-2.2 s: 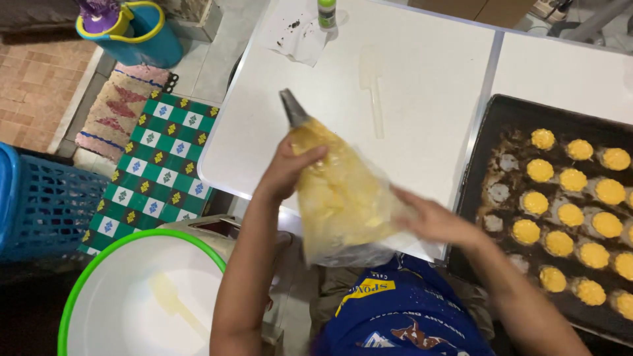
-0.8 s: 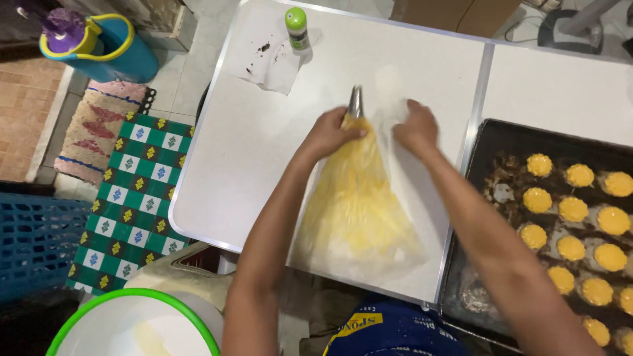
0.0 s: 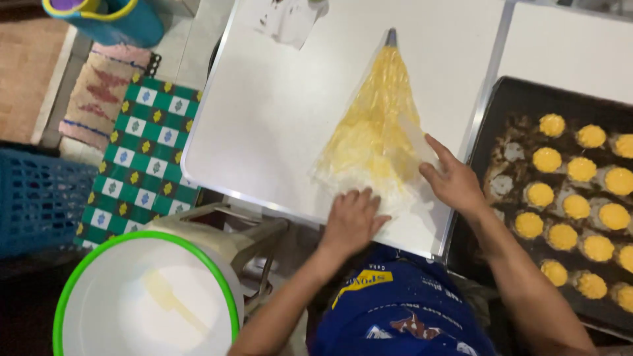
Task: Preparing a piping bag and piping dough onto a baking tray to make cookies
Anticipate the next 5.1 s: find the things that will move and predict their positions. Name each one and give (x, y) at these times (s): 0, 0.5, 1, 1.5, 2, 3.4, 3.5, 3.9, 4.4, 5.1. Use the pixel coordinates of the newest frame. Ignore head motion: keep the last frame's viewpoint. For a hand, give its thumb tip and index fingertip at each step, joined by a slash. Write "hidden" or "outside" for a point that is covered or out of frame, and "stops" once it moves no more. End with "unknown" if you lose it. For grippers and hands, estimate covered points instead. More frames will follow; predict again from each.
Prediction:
clear piping bag with yellow dough and metal nozzle: (378, 133) (378, 139) (374, 143) (379, 143) (384, 138) (389, 136) (386, 140) (390, 134) (393, 141) (389, 142)
translucent white plastic spatula: (431, 160) (406, 191) (424, 149) (412, 140) (376, 172) (380, 158) (388, 142) (374, 154) (388, 144) (385, 183)
left hand: (388, 220)/(379, 195) (392, 231)/(376, 207) (389, 229)/(376, 210) (388, 229)/(376, 213) (370, 217)/(365, 206) (328, 196)/(331, 185) (330, 196)/(332, 186) (326, 195)/(331, 185) (328, 194)/(332, 186) (347, 201)/(329, 186)
right hand: (419, 166)/(427, 137) (390, 190)/(384, 168) (395, 143)/(394, 132) (371, 145)/(366, 135) (343, 173)/(343, 175) (349, 151)/(352, 145) (362, 130)/(366, 126) (348, 149)/(350, 143) (363, 136)/(369, 133) (350, 170)/(357, 166)

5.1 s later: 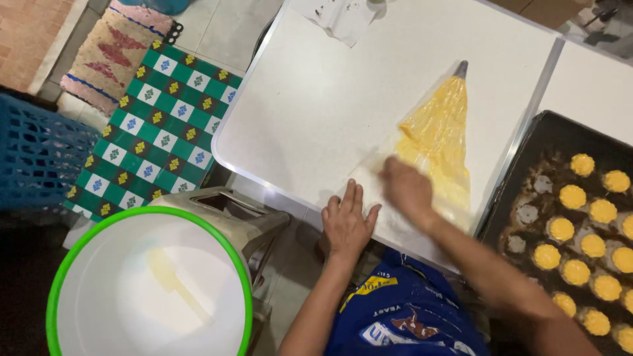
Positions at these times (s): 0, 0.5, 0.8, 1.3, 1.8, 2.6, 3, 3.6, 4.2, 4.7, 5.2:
translucent white plastic spatula: (420, 193) (420, 182) (426, 174) (422, 182) (420, 204) (470, 165) (447, 198) (469, 169) (431, 209) (428, 210) (444, 217)
left hand: (377, 205)/(361, 187) (382, 209)/(361, 188) (383, 209)/(361, 187) (382, 211)/(360, 189) (383, 212)/(359, 189) (386, 214)/(358, 187) (383, 214)/(373, 195) (403, 233)/(384, 212) (401, 232)/(384, 214) stops
right hand: (384, 174)/(389, 172) (388, 163)/(392, 163) (394, 163)/(396, 163) (388, 167)/(392, 166) (386, 189)/(392, 186) (429, 149)/(436, 149) (407, 177)/(411, 170) (430, 153)/(433, 156) (398, 197)/(401, 196) (398, 195)/(396, 197) (410, 199)/(411, 200)

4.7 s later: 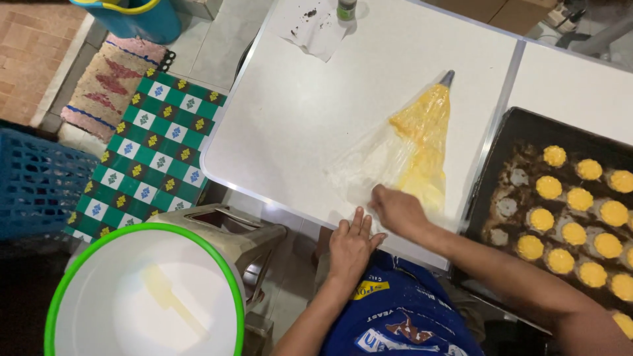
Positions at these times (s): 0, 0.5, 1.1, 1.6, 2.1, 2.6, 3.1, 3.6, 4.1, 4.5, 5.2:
clear piping bag with yellow dough and metal nozzle: (405, 154) (409, 157) (401, 153) (400, 148) (399, 151) (400, 155) (385, 151) (383, 150) (381, 151) stops
translucent white plastic spatula: (410, 212) (426, 218) (415, 216) (406, 224) (405, 224) (415, 231) (441, 237) (419, 234) (399, 237) (434, 217) (459, 177)
left hand: (385, 235)/(369, 218) (384, 234)/(369, 218) (369, 207)/(359, 192) (374, 214)/(356, 194) (370, 214)/(355, 192) (370, 214)/(354, 192) (360, 208)/(361, 197) (373, 234)/(379, 224) (370, 234)/(376, 227) (372, 233)/(376, 228) (378, 249)/(384, 230)
right hand: (380, 199)/(379, 201) (392, 203)/(395, 204) (382, 196)/(387, 191) (387, 202)/(393, 201) (389, 208)/(400, 206) (396, 214)/(407, 216) (415, 213)/(424, 210) (401, 214)/(409, 218) (386, 220)/(396, 223) (414, 201)/(424, 201) (428, 168)/(429, 168)

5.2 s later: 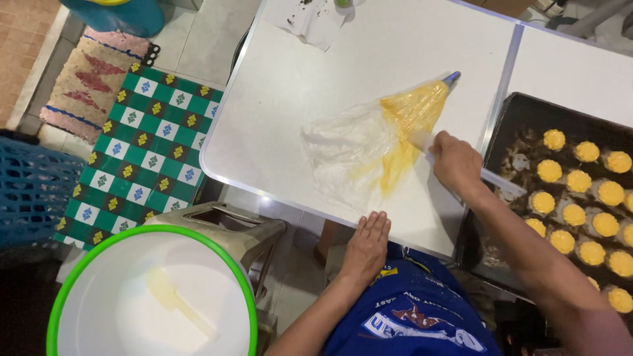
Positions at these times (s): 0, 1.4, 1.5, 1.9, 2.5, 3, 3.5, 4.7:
clear piping bag with yellow dough and metal nozzle: (378, 141) (384, 140) (382, 140) (381, 143) (379, 140) (378, 141) (391, 147) (388, 151)
translucent white plastic spatula: (463, 164) (427, 202) (423, 210) (451, 145) (456, 166) (465, 151) (409, 216) (433, 157)
left hand: (384, 240)/(390, 221) (379, 227)/(389, 211) (377, 226)/(385, 209) (371, 233)/(381, 216) (371, 232)/(380, 216) (381, 232)/(384, 219) (380, 216)/(349, 190) (380, 221)/(345, 192)
right hand: (432, 156)/(432, 157) (391, 192)/(397, 190) (383, 200)/(389, 200) (415, 128)/(423, 131) (414, 155)/(421, 157) (432, 134)/(441, 136) (381, 200)/(386, 198) (399, 142)/(406, 144)

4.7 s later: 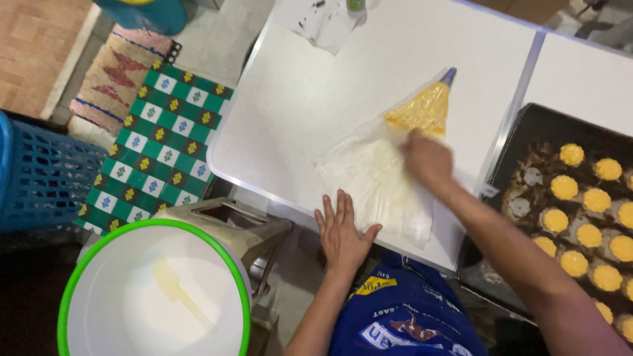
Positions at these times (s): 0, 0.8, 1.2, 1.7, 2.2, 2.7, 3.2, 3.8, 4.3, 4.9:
clear piping bag with yellow dough and metal nozzle: (394, 158) (391, 161) (387, 157) (385, 156) (383, 155) (383, 154) (387, 163) (408, 166) (406, 169) (405, 171)
translucent white plastic spatula: (440, 166) (448, 174) (422, 226) (430, 213) (416, 216) (412, 210) (446, 165) (421, 178) (421, 173) (438, 168)
left hand: (382, 228)/(349, 197) (364, 227)/(343, 195) (390, 239)/(385, 225) (389, 241)/(380, 228) (388, 243)/(380, 231) (387, 241)/(380, 230) (398, 247)/(393, 233) (361, 198)/(349, 207) (362, 205)/(353, 213) (361, 206)/(352, 213)
right hand: (406, 150)/(413, 152) (418, 156)/(428, 156) (386, 211)/(390, 207) (392, 204)/(397, 204) (381, 202)/(388, 210) (380, 198)/(387, 200) (411, 140)/(420, 146) (399, 167)/(400, 161) (397, 158)/(400, 160) (411, 159)/(410, 158)

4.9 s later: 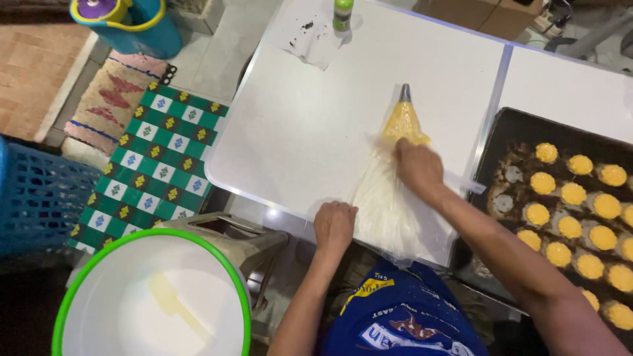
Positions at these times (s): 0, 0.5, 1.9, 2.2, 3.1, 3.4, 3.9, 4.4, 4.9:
clear piping bag with yellow dough and metal nozzle: (396, 173) (398, 175) (392, 176) (389, 179) (404, 197) (425, 195) (432, 207) (435, 200) (429, 186)
translucent white plastic spatula: (425, 166) (426, 184) (462, 150) stops
left hand: (355, 209)/(347, 216) (356, 211)/(346, 216) (346, 232)/(340, 231) (352, 228)/(340, 217) (405, 127)/(421, 135) (381, 114)/(394, 124) (369, 113)/(371, 120) (388, 131)/(401, 124) (418, 193)/(402, 137)
right hand: (400, 161)/(399, 160) (401, 171)/(403, 173) (391, 252)/(391, 224) (400, 235)/(395, 230) (412, 281)/(412, 276) (489, 289)/(474, 272) (494, 309)/(492, 288) (474, 228)/(467, 209) (435, 200)/(460, 177)

